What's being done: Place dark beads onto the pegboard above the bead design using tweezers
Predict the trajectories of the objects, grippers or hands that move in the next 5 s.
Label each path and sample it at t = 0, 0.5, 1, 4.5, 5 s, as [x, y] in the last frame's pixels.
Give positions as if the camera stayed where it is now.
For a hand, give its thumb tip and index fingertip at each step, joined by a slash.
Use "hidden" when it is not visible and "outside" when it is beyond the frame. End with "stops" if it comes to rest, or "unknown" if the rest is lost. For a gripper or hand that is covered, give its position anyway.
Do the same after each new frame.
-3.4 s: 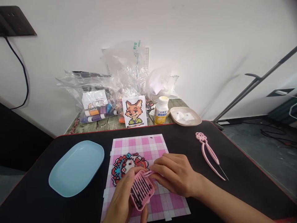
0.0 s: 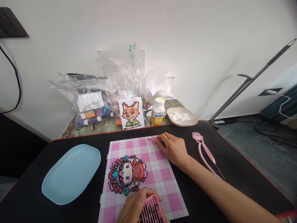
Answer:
small pink tweezers: [157, 139] [157, 139] [156, 147] [158, 140] [158, 142]
right hand: [156, 138]/[159, 140] [156, 139]/[159, 140] [158, 149]/[157, 148] [157, 138]/[160, 140] [158, 143]/[159, 143]

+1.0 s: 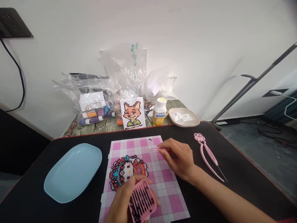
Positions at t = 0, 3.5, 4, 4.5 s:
small pink tweezers: [157, 147] [159, 140] [159, 142] [153, 176]
right hand: [159, 150]/[158, 149] [158, 139]/[161, 141] [159, 143]/[160, 143] [154, 179]/[154, 172]

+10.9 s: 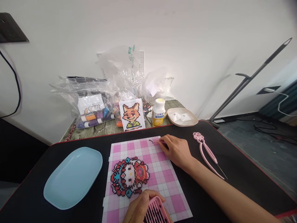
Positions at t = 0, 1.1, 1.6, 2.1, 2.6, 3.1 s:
pink grooved bead tray: hidden hidden hidden [146, 204] [142, 197] [142, 198]
small pink tweezers: [159, 141] [160, 141] [159, 141] [158, 164] [152, 180] [151, 181]
right hand: [158, 141]/[162, 143] [159, 141]/[162, 142] [158, 141]/[162, 143] [158, 166]/[158, 164] [152, 184]/[152, 178] [150, 185]/[151, 179]

